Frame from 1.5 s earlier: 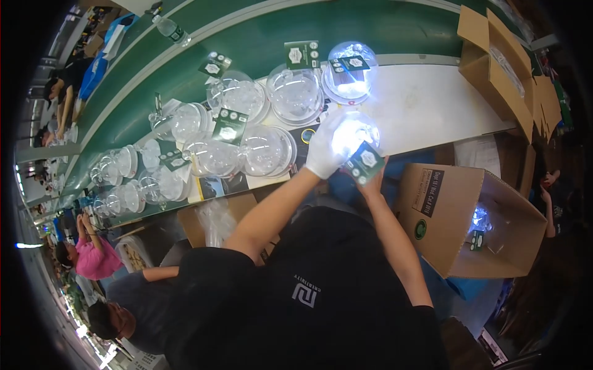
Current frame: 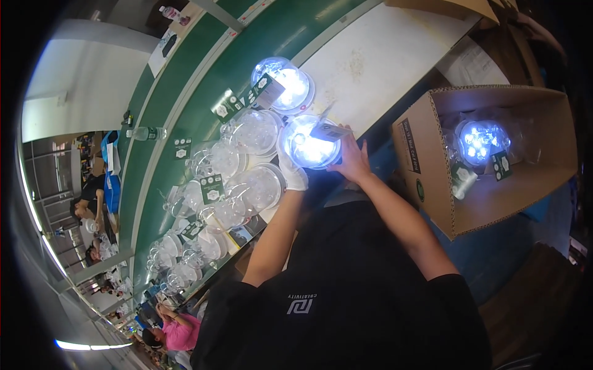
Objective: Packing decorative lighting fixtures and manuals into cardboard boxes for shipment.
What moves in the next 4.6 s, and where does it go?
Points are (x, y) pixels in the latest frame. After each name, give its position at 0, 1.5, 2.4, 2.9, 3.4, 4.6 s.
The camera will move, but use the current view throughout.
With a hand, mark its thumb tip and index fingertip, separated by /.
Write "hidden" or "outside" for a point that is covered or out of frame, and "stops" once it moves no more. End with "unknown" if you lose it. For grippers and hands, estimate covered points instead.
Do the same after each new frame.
lit glass cloche lamp with green tag: (311, 142) (312, 138) (319, 143) (306, 167) (581, 153) (560, 134)
left hand: (287, 149)/(289, 135) (293, 155)/(286, 145) (299, 143)/(293, 136) (133, 298)/(126, 265) unknown
right hand: (330, 169)/(341, 127) (327, 168)/(341, 126) (345, 207)/(353, 170) (537, 261)/(538, 246) (558, 132)/(554, 125) (496, 114)/(491, 112)

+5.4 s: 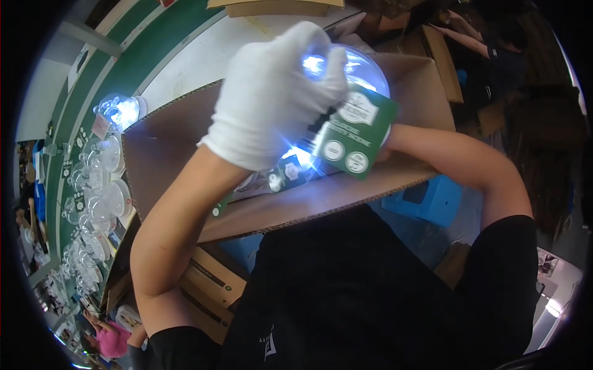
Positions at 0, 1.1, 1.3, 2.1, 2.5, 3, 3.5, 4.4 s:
lit glass cloche lamp with green tag: (347, 88) (350, 117) (353, 116) (360, 129) (352, 139) (346, 136) (347, 135) (358, 142)
left hand: (336, 54)/(319, 57) (367, 94)/(351, 89) (370, 91)/(352, 85) (383, 130)/(374, 119) (375, 148)/(370, 131) (372, 144)/(363, 135) (370, 146)/(365, 136) (382, 157)/(381, 149)
right hand: (359, 157)/(353, 154) (401, 154)/(397, 148) (401, 162)/(398, 161) (407, 163)/(405, 161) (436, 127)/(439, 113) (435, 125)/(433, 105) (420, 119)/(415, 103) (383, 129)/(380, 125)

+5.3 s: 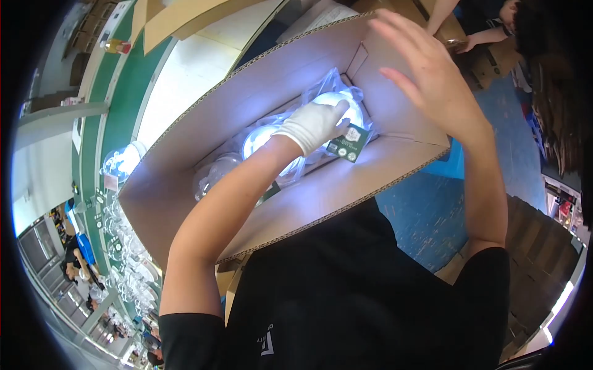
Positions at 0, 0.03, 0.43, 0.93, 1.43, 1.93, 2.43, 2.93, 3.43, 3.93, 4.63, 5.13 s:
clear plastic bag: hidden hidden hidden hidden outside outside outside (100, 165) (188, 197) (198, 192) (226, 151) (220, 176)
left hand: (347, 123)/(337, 109) (347, 123)/(337, 110) (350, 117)/(345, 105) (240, 178)/(228, 130) (143, 210)/(125, 192) (144, 201)/(122, 187) (123, 173)/(84, 173) (115, 211)/(97, 198) (183, 230)/(179, 206) (164, 231)/(155, 215) (183, 197)/(177, 183) (180, 223)/(183, 206)
right hand: (383, 64)/(370, 26) (388, 66)/(378, 25) (398, 63)/(393, 18) (396, 64)/(388, 10) outside outside unknown

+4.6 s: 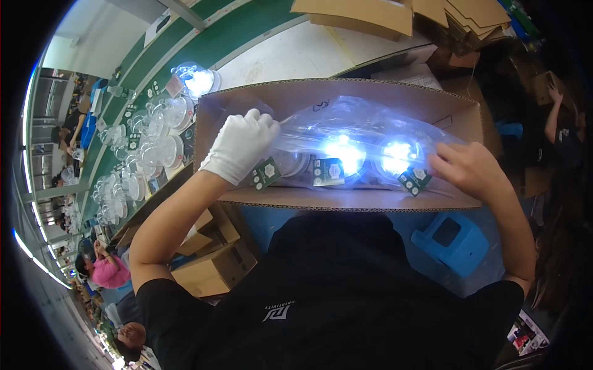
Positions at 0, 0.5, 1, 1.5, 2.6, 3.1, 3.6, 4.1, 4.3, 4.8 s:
lit glass cloche lamp with green tag: (398, 158) (398, 158) (398, 158) (398, 158) (398, 158) (396, 155) (500, 151) hidden hidden hidden
long open cardboard box: (341, 146) (341, 146) (341, 146) (341, 146) (341, 146) (347, 147) (483, 133) (506, 147) (496, 149) (481, 143)
clear plastic bag: (352, 129) (323, 144) (309, 137) (330, 155) (342, 153) (357, 155) (499, 135) hidden hidden hidden
lit glass cloche lamp with green tag: (341, 155) (341, 155) (341, 155) (341, 155) (341, 155) (334, 155) (465, 138) hidden hidden hidden
unlit glass cloche lamp with green tag: (287, 159) (287, 159) (287, 159) (287, 159) (287, 159) (283, 157) (432, 126) hidden hidden hidden
left hand: (264, 141)/(270, 126) (248, 158)/(265, 147) (223, 122)/(237, 96) (251, 184)/(251, 168) (233, 161)/(241, 129) (201, 186)/(193, 174) (269, 196)/(268, 188) (323, 245)/(321, 244) (338, 273)/(330, 274) (349, 274)/(342, 273)
right hand: (443, 162)/(442, 158) (449, 159)/(444, 155) (469, 137)/(467, 135) (441, 178)/(437, 175) (417, 195)/(424, 145) (370, 200)/(368, 192) (536, 172)/(537, 166) (519, 150)/(522, 144) (505, 153)/(509, 148) (480, 151)/(482, 149)

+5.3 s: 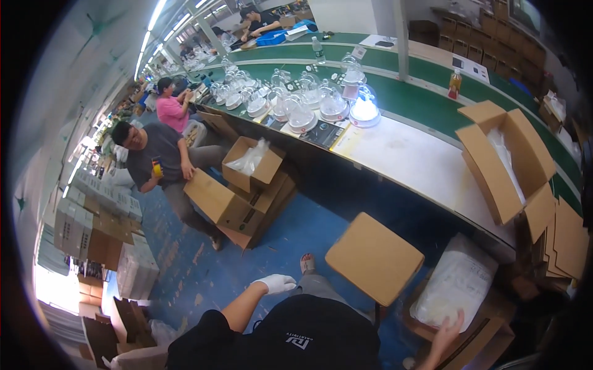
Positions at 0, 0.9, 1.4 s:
left hand: (293, 285)/(293, 283) (247, 240)/(248, 240) (275, 196)/(275, 198)
right hand: (450, 319)/(461, 311) (171, 110)/(171, 104) (350, 52)/(345, 46)

